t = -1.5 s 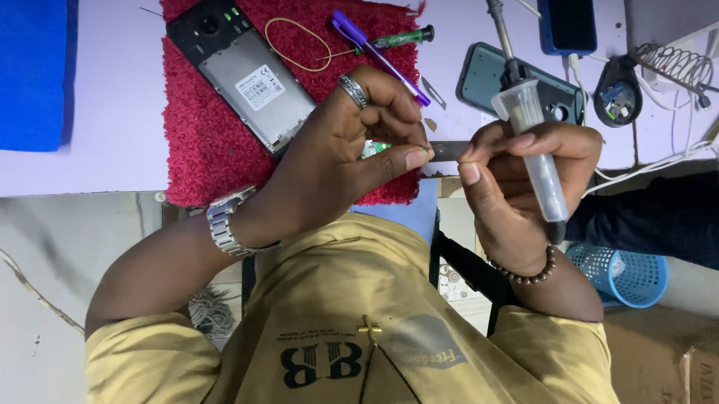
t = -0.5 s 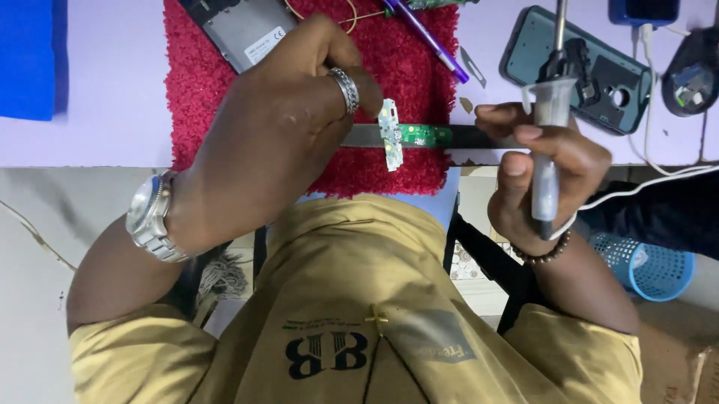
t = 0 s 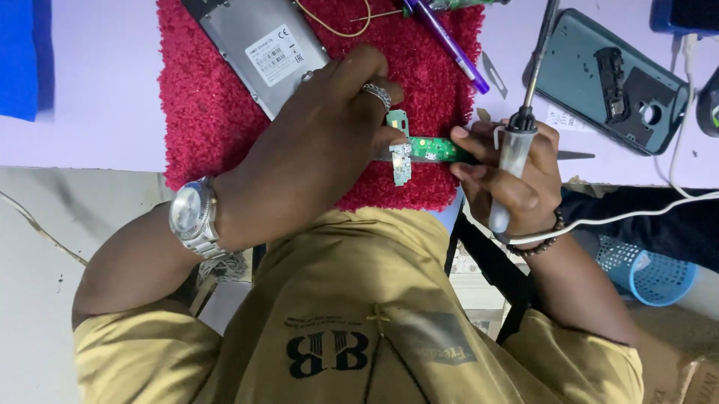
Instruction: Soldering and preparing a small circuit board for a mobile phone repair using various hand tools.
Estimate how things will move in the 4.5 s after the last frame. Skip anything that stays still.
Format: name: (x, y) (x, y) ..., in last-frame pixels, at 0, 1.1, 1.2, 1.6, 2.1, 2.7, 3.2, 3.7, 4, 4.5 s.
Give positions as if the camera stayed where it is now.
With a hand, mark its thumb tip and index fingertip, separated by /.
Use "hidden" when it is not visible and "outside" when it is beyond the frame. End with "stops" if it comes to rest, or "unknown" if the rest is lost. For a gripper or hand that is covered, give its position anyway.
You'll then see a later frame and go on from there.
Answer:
soldering iron with clear handle: (524, 121) (509, 107) (510, 107) (510, 112) (518, 113) (522, 103) (526, 107) (531, 106) (559, 117) (589, 132)
bright green circuit board: (438, 149) (430, 142) (431, 141) (431, 143) (431, 142) (433, 145) (441, 153) (445, 162) (453, 172) (462, 203)
green circuit board with pale reverse side: (399, 148) (393, 158) (353, 148) (206, 109) (190, 106) (188, 83) stops
left hand: (395, 134)/(365, 133) (393, 149)/(374, 141) (377, 146)/(354, 145) (177, 105)/(170, 105) (173, 71)/(158, 64) (368, 139)/(344, 121) (399, 150)/(392, 164) (398, 159)/(388, 168) (414, 160)/(410, 159) (441, 182)/(464, 172)
right hand: (459, 160)/(469, 178) (437, 167)/(470, 163) (436, 167)/(473, 162) (435, 164)/(459, 161) (437, 164)/(461, 159) (437, 170)/(484, 167) (438, 171)/(487, 169) (440, 173)/(492, 165) (452, 185)/(505, 176) (487, 194)/(565, 193)

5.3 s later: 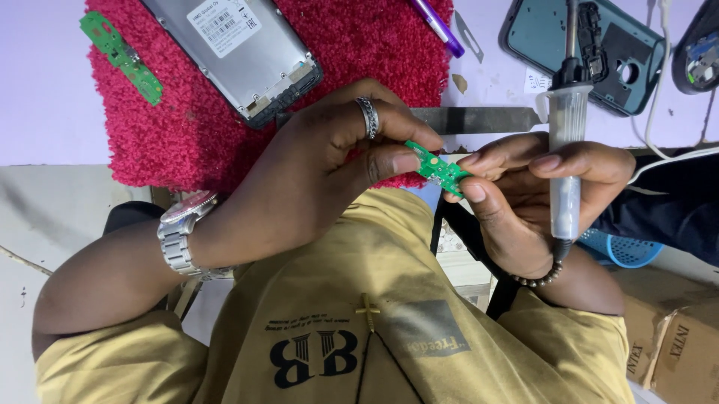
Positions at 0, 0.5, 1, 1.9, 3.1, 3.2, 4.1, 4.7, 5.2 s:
soldering iron with clear handle: (568, 94) (560, 88) (559, 87) (564, 100) (493, 75) (488, 74) (467, 101) (471, 106) (463, 108)
bright green circuit board: (439, 169) (440, 169) (438, 168) (431, 162) (409, 123) (407, 123) (406, 130) (397, 122) (397, 120)
left hand: (417, 152)/(441, 143) (416, 152)/(441, 147) (414, 153)/(440, 145) (404, 135)/(424, 121) (376, 107)/(384, 75) (376, 108)/(387, 87) (388, 131)/(390, 130) (393, 151)/(384, 153) (400, 160)/(387, 140)
right hand: (469, 180)/(546, 162) (471, 180)/(548, 157) (469, 178)/(547, 161) (437, 212)/(519, 173) (421, 140)/(452, 133) (421, 139)/(449, 130) (415, 155)/(442, 153) (409, 160)/(442, 154) (420, 170)/(438, 153)

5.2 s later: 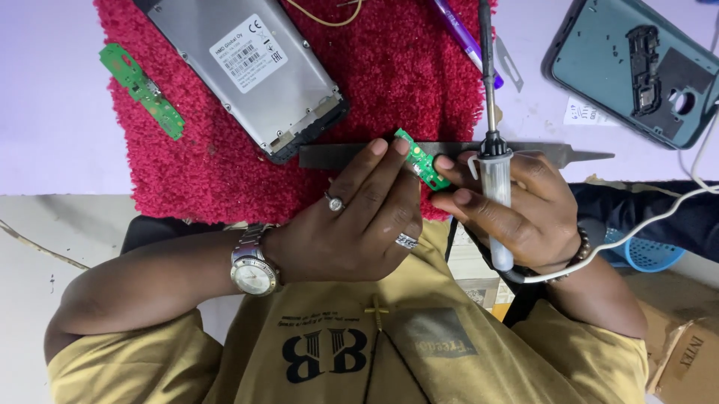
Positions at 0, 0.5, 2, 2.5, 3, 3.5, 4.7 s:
soldering iron with clear handle: (493, 148) (561, 138) (579, 202) (573, 206) (574, 205) (579, 212) (576, 222)
right hand: (441, 206)/(463, 196) (508, 217)/(517, 184) (618, 167)/(615, 190) (636, 188)/(640, 197) (627, 172)/(646, 202) (584, 231)/(588, 215) (568, 223)/(636, 259)

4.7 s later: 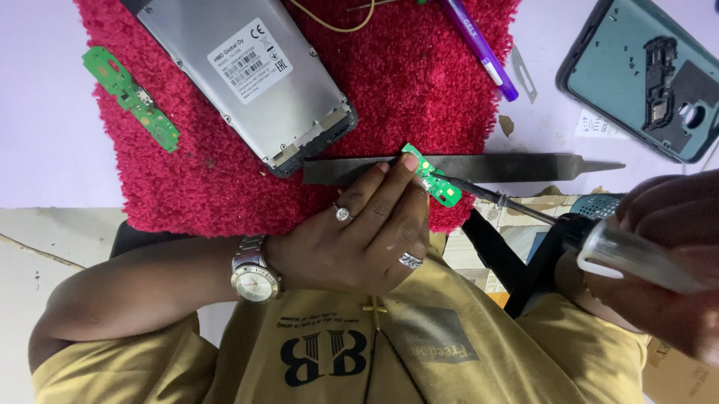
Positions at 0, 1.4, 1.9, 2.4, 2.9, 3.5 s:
soldering iron with clear handle: (584, 235) (584, 220) (579, 222) (586, 215) stops
left hand: (434, 224)/(421, 193) (394, 197)/(400, 173) (415, 182)/(412, 188) (422, 182)/(409, 190) (422, 185)/(417, 185) (418, 189)/(423, 181)
right hand: (577, 236)/(645, 276) (710, 244)/(656, 230) (652, 210)/(621, 226) (621, 184)/(616, 206) (664, 209)/(612, 207) (678, 208)/(612, 212)

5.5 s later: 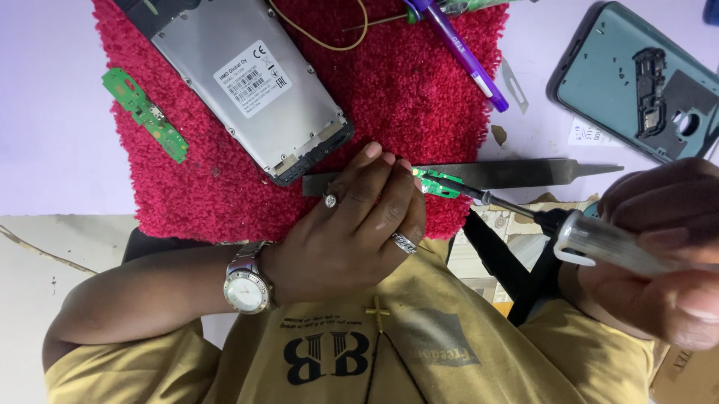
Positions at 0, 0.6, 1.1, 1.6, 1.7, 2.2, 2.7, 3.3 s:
soldering iron with clear handle: (564, 227) (561, 228) (566, 230) (573, 227) (577, 225) (590, 227) (630, 140) (666, 168)
left hand: (411, 198)/(413, 180) (411, 198)/(413, 180) (409, 197)/(414, 180) (413, 192)/(411, 181) (414, 192)/(411, 181) (402, 204)/(410, 185) (410, 191)/(416, 174) (412, 207)/(423, 191)
right hand: (642, 242)/(663, 268) (703, 288)/(658, 252) (714, 299)/(648, 251) (602, 264)/(610, 280) (595, 250)/(611, 271) (615, 199)/(656, 270) outside outside

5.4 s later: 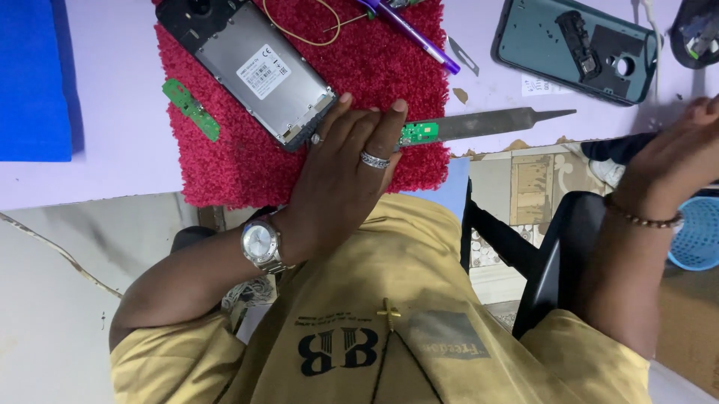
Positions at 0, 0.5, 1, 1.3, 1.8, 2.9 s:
bright green circuit board: (411, 134) (410, 134) (387, 131) (348, 128) (297, 124) (499, 153)
flat metal file: (444, 128) (444, 128) (444, 128) (444, 128) (444, 128) (419, 124)
tiny round microphone component: hidden hidden hidden (350, 144) (301, 139) (492, 173)
left hand: (399, 153)/(402, 107) (403, 157)/(399, 114) (399, 166)/(370, 96) (231, 120)/(218, 64) (256, 147)/(242, 128) (360, 156)/(352, 150)
right hand: (703, 109)/(708, 123) (480, 159)/(495, 147) (408, 137)/(419, 118) (377, 122)/(378, 116) (320, 119)/(317, 113) (511, 168)/(532, 158)

